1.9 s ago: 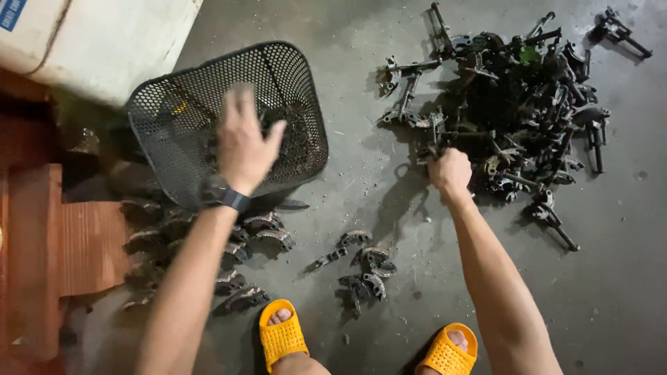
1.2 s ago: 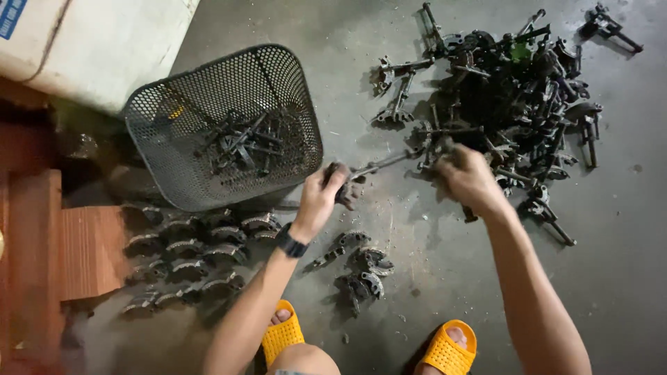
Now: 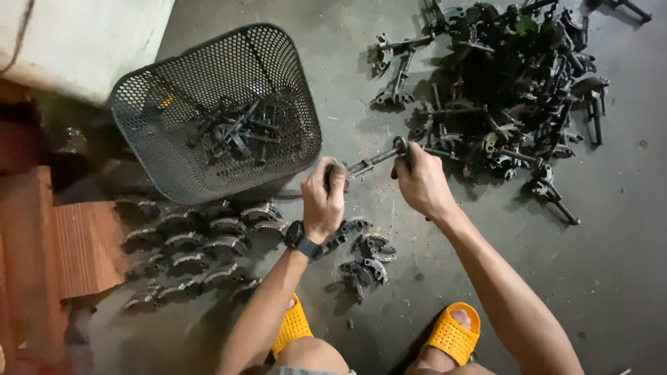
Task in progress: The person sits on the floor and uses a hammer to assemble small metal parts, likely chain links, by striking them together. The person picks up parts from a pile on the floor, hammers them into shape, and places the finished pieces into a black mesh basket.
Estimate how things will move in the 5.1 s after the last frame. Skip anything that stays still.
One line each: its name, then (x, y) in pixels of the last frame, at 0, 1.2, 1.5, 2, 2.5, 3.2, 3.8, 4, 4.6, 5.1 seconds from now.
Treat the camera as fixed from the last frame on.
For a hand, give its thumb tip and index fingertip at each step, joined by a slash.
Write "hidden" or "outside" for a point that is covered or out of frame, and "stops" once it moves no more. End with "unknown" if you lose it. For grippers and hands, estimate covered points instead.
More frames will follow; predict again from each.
dark metal rod with loop used as a wrench: (411, 172) (420, 206) (422, 229) (399, 182) (435, 148) (448, 156) (440, 183) (428, 170) (420, 157) (416, 194)
dark bolt with clevis: (372, 161) (380, 205) (392, 235) (367, 166) hidden hidden hidden hidden hidden hidden
dark bolt with clevis: hidden hidden hidden hidden hidden (402, 166) (344, 148) (358, 156) (380, 159) (373, 197)
curved metal clutch shoe: (336, 177) (360, 188) (371, 204) (254, 152) (325, 200) hidden hidden hidden hidden hidden
curved metal clutch shoe: hidden hidden hidden hidden hidden (438, 145) (327, 180) (325, 177) (351, 179) (351, 189)
left hand: (340, 167)/(344, 175) (374, 192)/(364, 192) (377, 211)/(382, 209) (271, 152)/(271, 150) (326, 207)/(328, 198) (367, 184)/(359, 169) (309, 160)/(328, 160) (321, 166)/(331, 173) (332, 147)/(337, 177) (366, 183)/(355, 195)
right hand: (399, 160)/(400, 163) (388, 215)/(398, 203) (392, 241)/(392, 238) (379, 189)/(378, 180) (422, 155)/(425, 139) (428, 147)/(435, 138) (415, 166)/(417, 165) (404, 156)/(403, 158) (411, 154)/(416, 140) (383, 203)/(385, 187)

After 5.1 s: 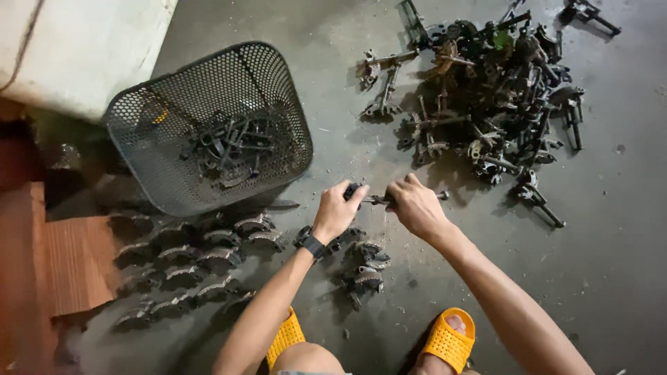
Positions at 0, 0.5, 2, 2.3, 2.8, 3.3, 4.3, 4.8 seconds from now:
dark metal rod with loop used as a wrench: (415, 198) (426, 180) (462, 198) (471, 169) (511, 184) (470, 190) (422, 196) (414, 195)
dark bolt with clevis: (373, 200) (367, 173) (390, 168) stops
dark bolt with clevis: hidden hidden hidden hidden (498, 178) (418, 197) (380, 186) (388, 179)
curved metal clutch shoe: (352, 193) (336, 172) (368, 216) (361, 267) hidden hidden hidden hidden
curved metal clutch shoe: hidden hidden hidden hidden hidden (384, 205) (356, 210) (353, 177)
left hand: (366, 186)/(355, 199) (354, 180)/(341, 188) (360, 226)/(364, 219) (356, 302)/(360, 273) (377, 212)/(371, 203) (372, 182)/(386, 181) (371, 218)/(361, 186) (370, 175)/(363, 170)
right hand: (383, 207)/(385, 191) (433, 161)/(429, 177) (468, 165)/(467, 164) (458, 165)/(473, 157) (503, 187)/(506, 182) (448, 195)/(444, 184) (404, 187)/(406, 192) (403, 185)/(402, 183)

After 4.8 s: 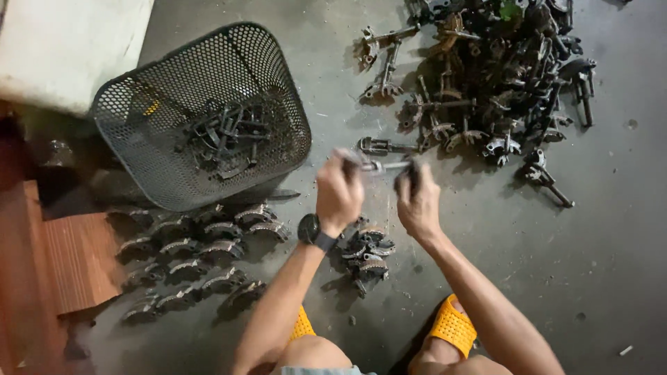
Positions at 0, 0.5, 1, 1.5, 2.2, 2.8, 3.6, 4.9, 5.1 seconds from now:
dark metal rod with loop used as a wrench: (413, 182) (422, 168) (431, 182) (400, 160) (388, 153) (418, 131) (405, 157) (422, 160) (415, 165)
dark bolt with clevis: (386, 166) (383, 179) (363, 162) (369, 139) (357, 150) (383, 140) (365, 140) (381, 133) (382, 140)
curved metal clutch shoe: (349, 165) (351, 176) (353, 167) (346, 158) (340, 161) (359, 155) (349, 161) hidden hidden
left hand: (366, 162)/(359, 157) (369, 176)/(355, 183) (361, 169)/(356, 170) (352, 159)/(340, 161) (343, 153)/(340, 162) (360, 170)/(360, 181) (356, 162)/(349, 165) (382, 188)/(360, 163) (362, 174)/(362, 170)
right hand: (402, 172)/(400, 170) (399, 176)/(402, 157) (434, 153)/(424, 168) (400, 180)/(402, 175) (389, 165)/(393, 159) (397, 138)/(394, 132) (400, 157)/(398, 142) (405, 157)/(399, 135) (401, 162)/(402, 148)

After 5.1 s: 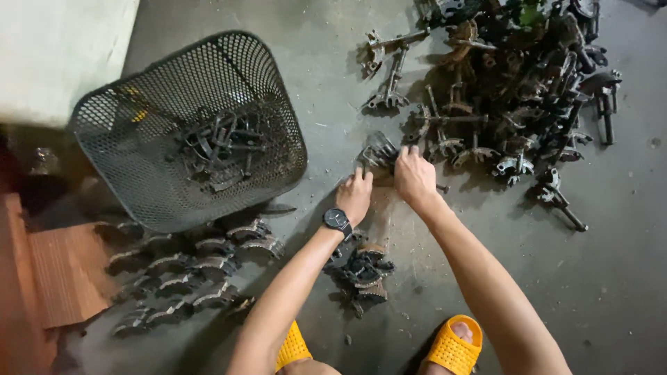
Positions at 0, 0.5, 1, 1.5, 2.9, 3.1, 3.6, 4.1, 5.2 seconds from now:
dark metal rod with loop used as a wrench: (419, 175) (411, 192) (366, 106) (447, 133) (419, 192) (418, 190) (416, 180) (404, 196) (427, 238)
dark bolt with clevis: (386, 148) (391, 161) hidden hidden hidden hidden hidden hidden hidden
steel bolt with clevis: hidden hidden hidden (430, 120) (364, 182) (365, 184) (377, 179) (368, 199) (391, 224)
curved metal clutch shoe: hidden hidden hidden hidden (332, 203) (337, 207) (333, 187) (342, 189) (312, 228)
left hand: (364, 183)/(365, 178) (356, 190)/(362, 188) (248, 158)/(225, 122) (380, 198)/(380, 186) (343, 200)/(335, 186) (355, 211)/(343, 188) (348, 196)/(343, 189) (355, 188)/(350, 188) (328, 232)/(322, 225)
right hand: (404, 172)/(406, 157) (390, 186)/(390, 185) (361, 113)/(353, 106) (442, 140)/(452, 133) (393, 185)/(395, 194) (393, 183)/(395, 193) (403, 178)/(407, 166) (390, 202)/(380, 187) (411, 241)/(409, 238)

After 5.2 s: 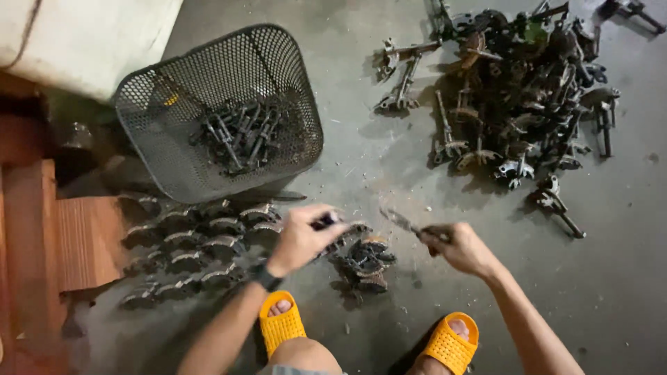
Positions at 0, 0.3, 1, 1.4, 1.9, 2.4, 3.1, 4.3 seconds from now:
dark metal rod with loop used as a wrench: (436, 235) (343, 144) (389, 149) (410, 151) (443, 184) (421, 192) (421, 197) (441, 206)
steel bolt with clevis: (401, 221) (291, 127) hidden hidden hidden hidden hidden hidden
long silver bolt with clevis: (443, 117) (443, 117) (443, 117) (387, 167) (358, 175) (380, 194) (376, 193) (416, 200)
curved metal clutch shoe: (449, 151) (449, 151) (449, 151) (382, 173) (328, 200) (354, 215) (343, 204) (410, 202)
left hand: (343, 225)/(337, 218) (206, 128)/(191, 121) (376, 189)/(369, 173) (397, 182)/(377, 175) (329, 188)/(336, 195) (359, 221)/(351, 203) (364, 219)/(348, 193) (408, 238)/(381, 199)
right hand: (421, 238)/(418, 234) (325, 149)/(336, 123) (441, 146)/(440, 143) (396, 166)/(398, 161) (427, 175)/(422, 170) (403, 189)/(410, 192) (402, 192)/(409, 200) (436, 195)/(436, 198)

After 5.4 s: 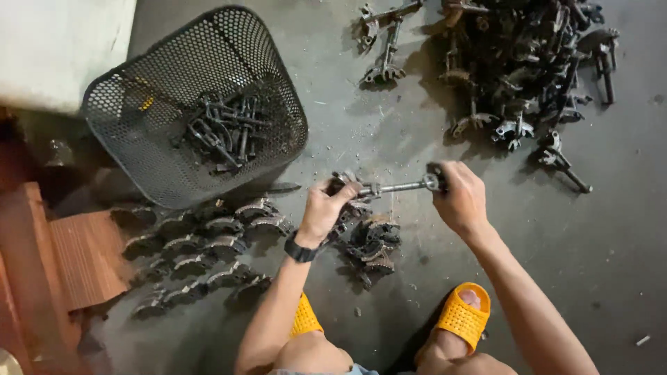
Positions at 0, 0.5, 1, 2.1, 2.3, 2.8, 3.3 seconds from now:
dark metal rod with loop used as a wrench: (440, 180) (428, 178) (414, 215) (348, 154) (360, 156) (379, 150) hidden
long silver bolt with clevis: (394, 189) (384, 188) (386, 215) (262, 105) stops
curved metal clutch shoe: (345, 190) (335, 189) (347, 202) (238, 156) (282, 155) (334, 167) (348, 217)
left hand: (353, 183)/(353, 190) (349, 190)/(344, 197) (361, 211)/(354, 197) (179, 142)/(244, 131) (221, 142)/(293, 134) (345, 173)/(342, 161) (357, 223)/(351, 213)
right hand: (440, 182)/(433, 165) (415, 190)/(395, 168) (402, 224)/(396, 213) (333, 158)/(336, 150) (347, 162)/(350, 155) (369, 154)/(369, 146) (452, 147)/(450, 121)

